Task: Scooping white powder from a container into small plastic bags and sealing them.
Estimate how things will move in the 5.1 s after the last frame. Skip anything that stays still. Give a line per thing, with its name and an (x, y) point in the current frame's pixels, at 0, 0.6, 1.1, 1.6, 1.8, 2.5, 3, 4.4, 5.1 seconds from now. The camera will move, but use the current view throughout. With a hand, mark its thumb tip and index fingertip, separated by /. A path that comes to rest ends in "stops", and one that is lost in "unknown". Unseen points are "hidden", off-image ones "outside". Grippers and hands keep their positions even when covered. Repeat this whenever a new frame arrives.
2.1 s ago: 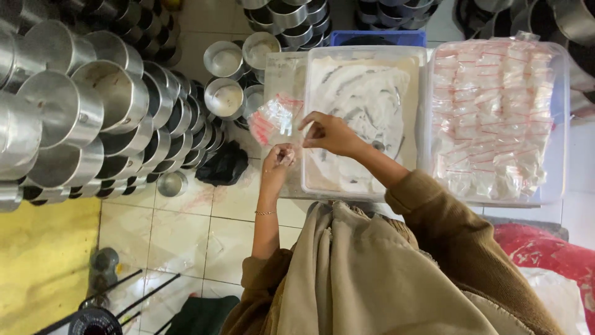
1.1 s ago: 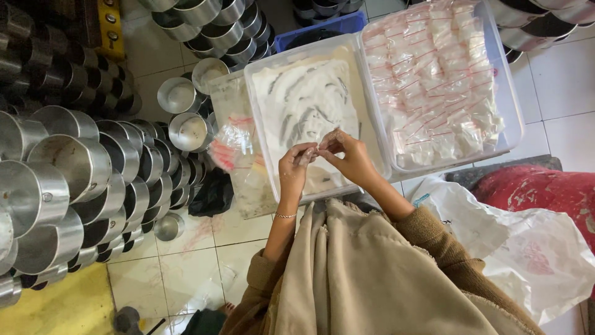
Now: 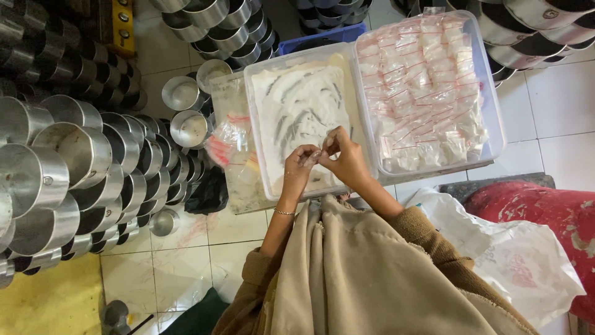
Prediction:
right hand: (319, 155)/(330, 142) (318, 158)/(318, 151) (324, 156)/(327, 150) (325, 156)/(326, 153) (326, 156)/(328, 154) (326, 154)/(325, 151) (328, 157)/(332, 155) stops

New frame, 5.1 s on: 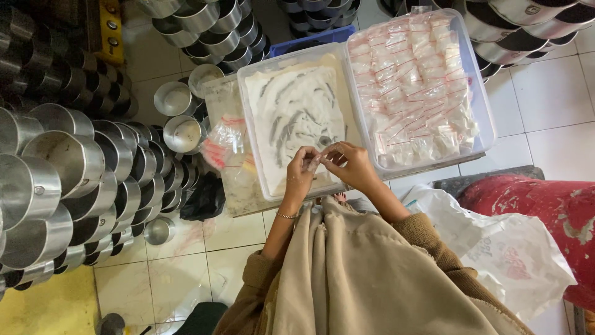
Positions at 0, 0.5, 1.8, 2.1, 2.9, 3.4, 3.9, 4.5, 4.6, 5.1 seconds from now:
metal spoon: (324, 141) (324, 141) (324, 141) (330, 153) (330, 134) (315, 134) (308, 157) (310, 152) (315, 146) (330, 139)
small clear zip bag: (315, 162) (318, 163) (318, 159) (287, 154) (259, 159) (257, 158) (256, 153) (261, 153) (264, 152) (278, 147)
left hand: (319, 157)/(318, 154) (323, 156)/(319, 154) (319, 156)/(318, 150) (288, 149)/(286, 147) (258, 153)/(257, 147) (254, 151)/(253, 144) (255, 150)/(253, 145) (259, 150)/(255, 152) (261, 149)/(257, 151) (276, 143)/(272, 143)
right hand: (323, 160)/(325, 154) (325, 158)/(329, 156) (328, 152)/(331, 148) (333, 168)/(343, 158) (343, 139)/(340, 134) (333, 123)/(328, 125) (318, 141)/(315, 150) (336, 130)/(327, 140) (341, 127)/(331, 137) (360, 117)/(348, 130)

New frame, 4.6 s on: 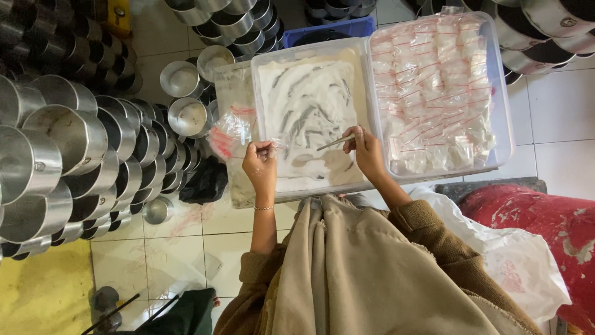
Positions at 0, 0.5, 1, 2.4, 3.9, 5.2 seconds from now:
metal spoon: (328, 145) (345, 140) (344, 126) (363, 93) (311, 146) (335, 120)
small clear zip bag: (275, 147) (290, 143) (304, 137) (299, 144) (267, 145) (302, 136)
left hand: (272, 144)/(268, 145) (288, 138)/(284, 138) (302, 134)/(298, 134) (296, 143)/(295, 137) (264, 139)/(263, 137) (299, 131)/(297, 130)
right hand: (357, 128)/(345, 137) (379, 120)/(364, 131) (375, 110)/(361, 120) (378, 104)/(375, 95) (331, 127)/(322, 136) (366, 102)/(354, 110)

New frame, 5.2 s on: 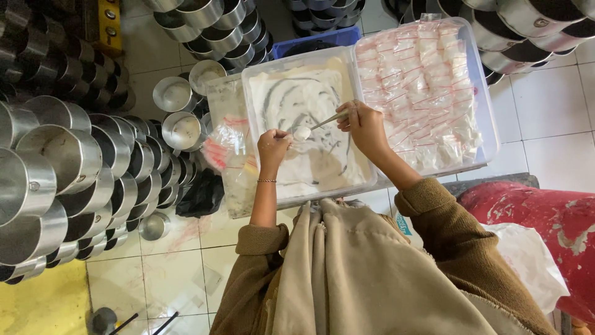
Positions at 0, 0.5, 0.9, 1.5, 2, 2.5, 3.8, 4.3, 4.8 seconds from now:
metal spoon: (324, 123) (306, 137) (308, 145) (331, 162) hidden hidden hidden hidden hidden
small clear zip bag: (293, 140) (295, 143) (297, 144) (292, 140) (300, 148) (304, 147) (318, 152) (323, 154) (337, 155)
left hand: (290, 136)/(288, 135) (290, 134)/(289, 134) (289, 137)/(288, 135) (287, 134)/(289, 134) (300, 142)/(296, 140) (301, 142)/(298, 141) (312, 150)/(313, 144) (318, 151)/(318, 151) (330, 145)/(329, 144)
right hand: (351, 103)/(341, 112) (319, 139)/(312, 133) (314, 152)/(310, 144) (347, 190)/(338, 179) (315, 152)/(312, 142) (313, 150)/(314, 146) (325, 149)/(326, 147) (329, 148)/(332, 147) (347, 145)/(346, 148)

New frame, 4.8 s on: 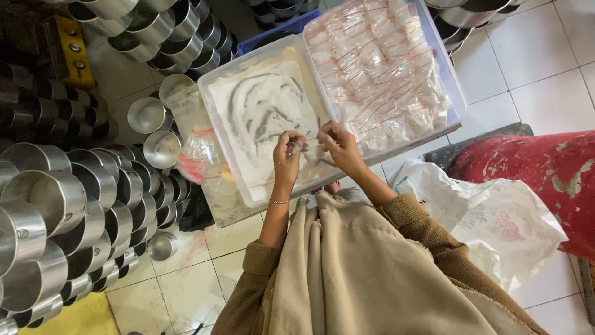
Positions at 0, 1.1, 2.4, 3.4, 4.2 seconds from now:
small clear zip bag: (312, 147) (407, 124) hidden hidden hidden
left hand: (303, 138)/(302, 137) (400, 116)/(398, 116) (268, 121)/(268, 121) (212, 191)/(202, 190) (205, 176)/(190, 182)
right hand: (320, 135)/(320, 138) (427, 110)/(423, 112) (280, 127)/(279, 125) (215, 170)/(212, 166) (196, 170)/(206, 163)

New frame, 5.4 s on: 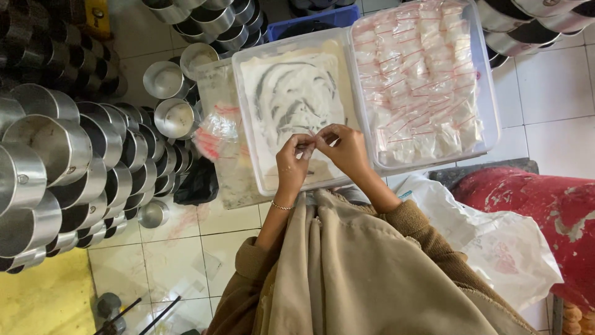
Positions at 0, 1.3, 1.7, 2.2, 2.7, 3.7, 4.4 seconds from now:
small clear zip bag: (311, 146) (316, 155) (317, 157) (315, 156) (313, 160) (312, 158) (305, 157)
left hand: (313, 144)/(311, 138) (321, 152)/(316, 145) (324, 155)/(316, 146) (317, 150)/(314, 145) (318, 155)/(313, 148) (313, 152)/(313, 150) (306, 150)/(308, 148)
right hand: (318, 138)/(319, 136) (322, 150)/(323, 146) (318, 152)/(326, 144) (321, 151)/(325, 145) (320, 154)/(323, 147) (320, 154)/(322, 148) (312, 154)/(314, 148)

